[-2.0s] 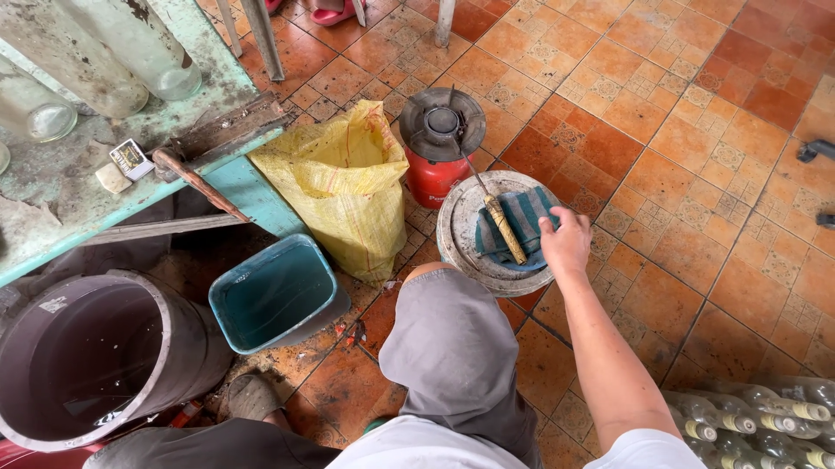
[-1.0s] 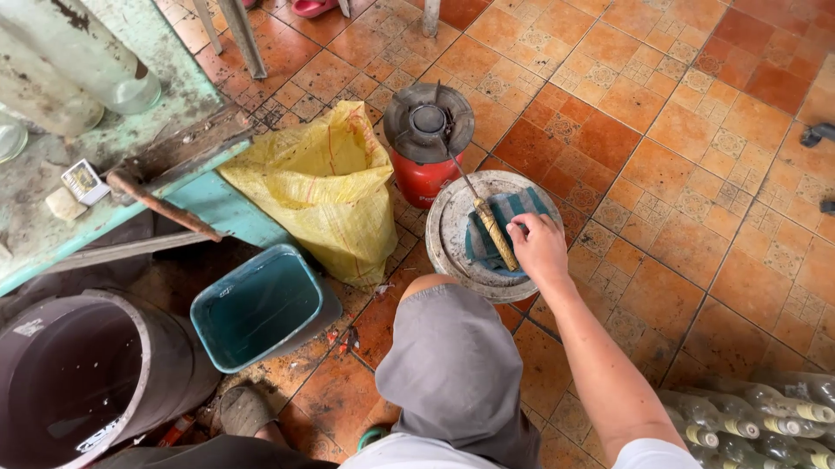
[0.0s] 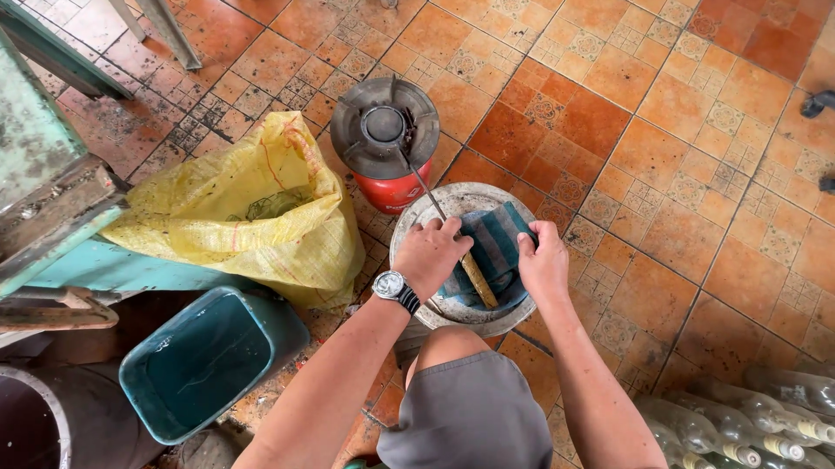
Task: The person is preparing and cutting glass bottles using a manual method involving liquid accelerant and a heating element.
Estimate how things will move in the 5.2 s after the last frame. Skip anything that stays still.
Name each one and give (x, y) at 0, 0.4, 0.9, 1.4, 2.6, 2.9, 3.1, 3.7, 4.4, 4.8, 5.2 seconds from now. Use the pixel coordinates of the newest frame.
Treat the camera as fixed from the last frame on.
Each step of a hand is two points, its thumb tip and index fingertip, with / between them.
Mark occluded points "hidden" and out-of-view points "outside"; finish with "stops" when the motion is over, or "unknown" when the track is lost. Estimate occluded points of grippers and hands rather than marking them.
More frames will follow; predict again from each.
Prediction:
teal and grey striped cloth: (496, 245) (505, 243) (538, 278) (533, 286) (645, 316) (570, 265) (526, 240) (512, 221) (523, 232) stops
left hand: (449, 253)/(463, 245) (455, 248)/(465, 248) (456, 249)/(467, 249) (454, 247)/(467, 247) (455, 249)/(464, 248) (453, 251)/(471, 242) (425, 266)/(457, 244) (237, 421)/(232, 378) (207, 442)/(188, 403) (194, 460)/(171, 424) (189, 468)/(163, 433)
right hand: (523, 235)/(531, 228) (544, 233)/(543, 222) (545, 253)/(550, 250) (517, 249)/(532, 239) (630, 272)/(626, 272) (583, 222)/(578, 216) (537, 211)/(534, 199) (493, 244)/(497, 237) (461, 261)/(471, 250) (454, 267)/(468, 248) (458, 271)/(479, 246)

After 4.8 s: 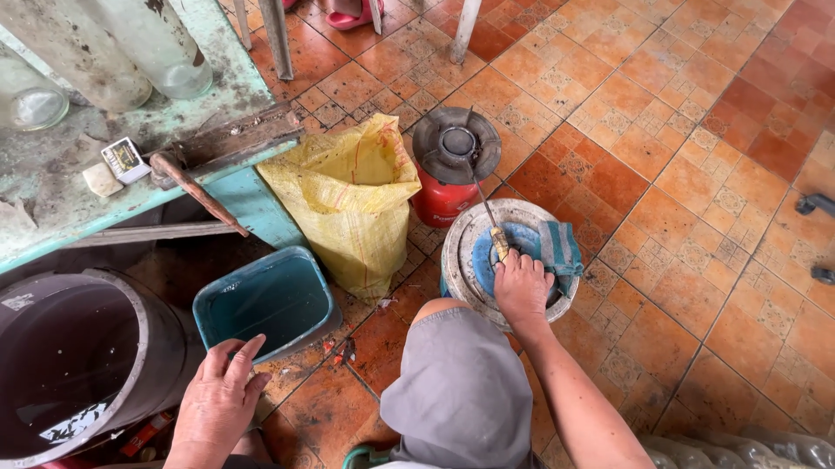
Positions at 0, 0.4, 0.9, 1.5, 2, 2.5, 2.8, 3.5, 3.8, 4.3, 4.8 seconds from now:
clear glass bottle: (157, 46) (157, 46) (157, 46) (157, 46) (157, 46) (157, 46) (157, 46) outside (171, 2) (261, 5) (314, 84)
left hand: (265, 376)/(258, 336) (264, 379)/(255, 340) (262, 379)/(252, 339) (260, 378)/(251, 337) (254, 376)/(241, 379) (206, 378)/(196, 412) (194, 391)/(191, 410) (238, 331)/(230, 328) (231, 333)/(222, 323) (226, 337)/(215, 326) (222, 346)/(209, 333)
right hand: (500, 266)/(514, 253) (502, 271)/(522, 254) (502, 269)/(522, 255) (501, 269)/(519, 254) (489, 247)/(490, 236) (262, 406)/(259, 382) (236, 349)/(238, 329) outside outside outside (358, 31)/(365, 43)

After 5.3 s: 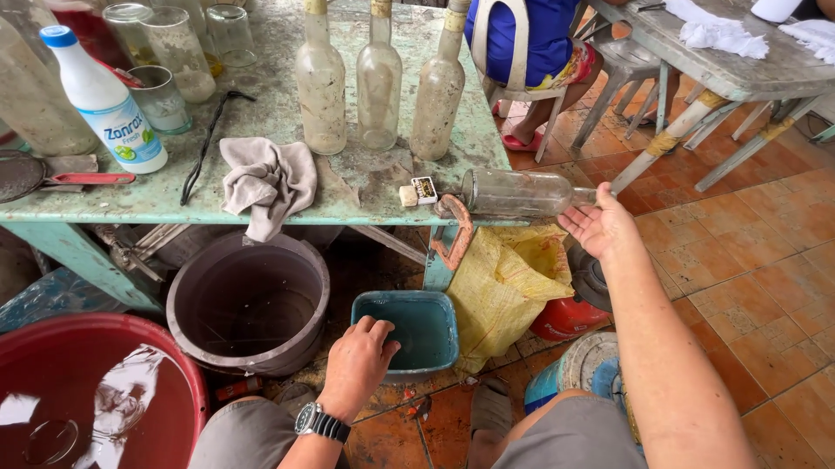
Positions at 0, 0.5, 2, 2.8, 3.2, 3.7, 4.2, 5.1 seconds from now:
black twisted wire with hooked end: (206, 141) (206, 141) (205, 126) outside outside outside (39, 463) outside
left hand: (395, 344)/(389, 329) (403, 339)/(387, 352) (183, 168)/(171, 174) outside outside outside outside outside
right hand: (601, 181)/(588, 192) (488, 317)/(500, 333) (434, 396)/(430, 383) (436, 411)/(430, 391) (449, 408)/(447, 391) (454, 407)/(455, 392) (464, 407)/(466, 391) (474, 408)/(479, 393)

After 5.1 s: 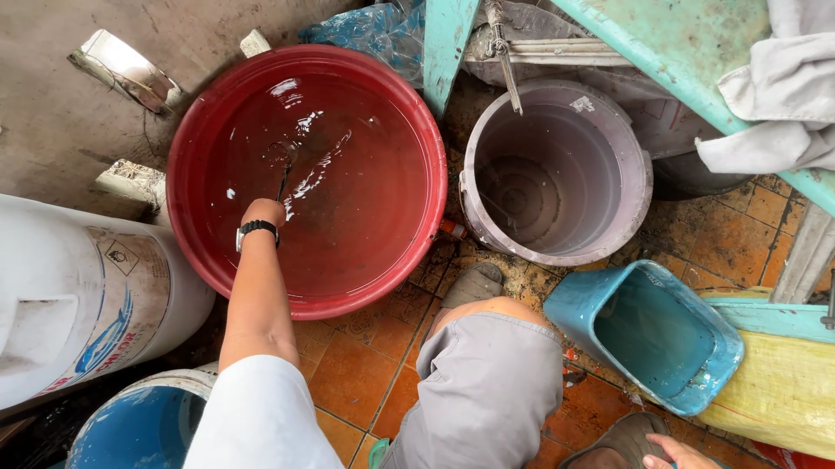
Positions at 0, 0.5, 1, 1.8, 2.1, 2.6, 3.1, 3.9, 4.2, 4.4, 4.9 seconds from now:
black twisted wire with hooked end: (284, 176) (294, 144) (300, 118) (250, 142) (286, 140) (679, 18) outside outside stops
left hand: (273, 212)/(277, 224) (277, 186)/(289, 191) (275, 157)/(286, 163) (233, 195)/(237, 202) (264, 217)/(270, 225) (574, 182)/(558, 182) (688, 12)/(651, 30) (628, 281)/(594, 279) (610, 292)/(582, 287) (613, 284)/(588, 282) (611, 282)/(600, 282)
right hand: (639, 449)/(645, 431) (641, 451)/(646, 434) (642, 452)/(647, 435) (648, 458)/(648, 423) outside/(650, 456) outside outside outside outside outside outside/(642, 468)

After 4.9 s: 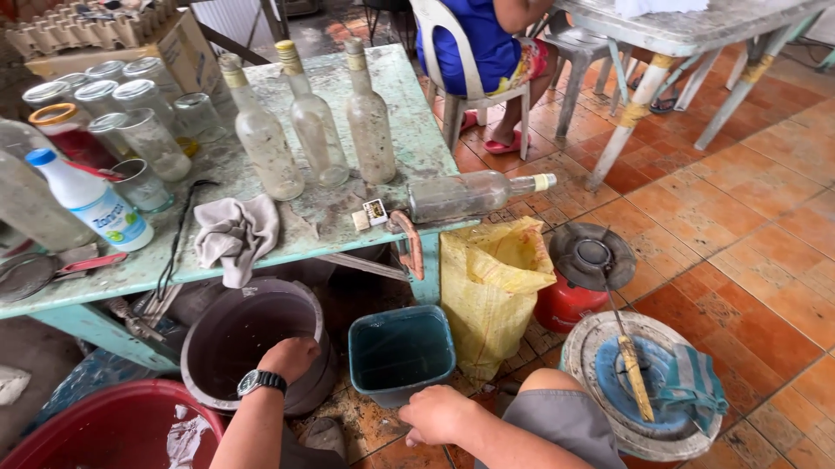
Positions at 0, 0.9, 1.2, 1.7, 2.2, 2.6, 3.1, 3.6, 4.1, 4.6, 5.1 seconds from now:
left hand: (312, 351)/(317, 356) (353, 365)/(347, 365) (352, 364)/(347, 365) (340, 365)/(333, 366) (348, 360)/(347, 363) (343, 331)/(348, 328) (313, 348)/(313, 353) (333, 340)/(334, 344) (343, 338)/(344, 344) (332, 343)/(335, 350) (333, 344)/(333, 349)
right hand: (409, 444)/(418, 424) (414, 436)/(413, 419) (409, 443)/(409, 424) (396, 434)/(402, 421) (436, 369)/(434, 349) (468, 365)/(463, 342) (491, 318)/(513, 327) (496, 317)/(497, 318) (500, 320)/(502, 319) (493, 329)/(495, 325) (481, 331)/(484, 322)

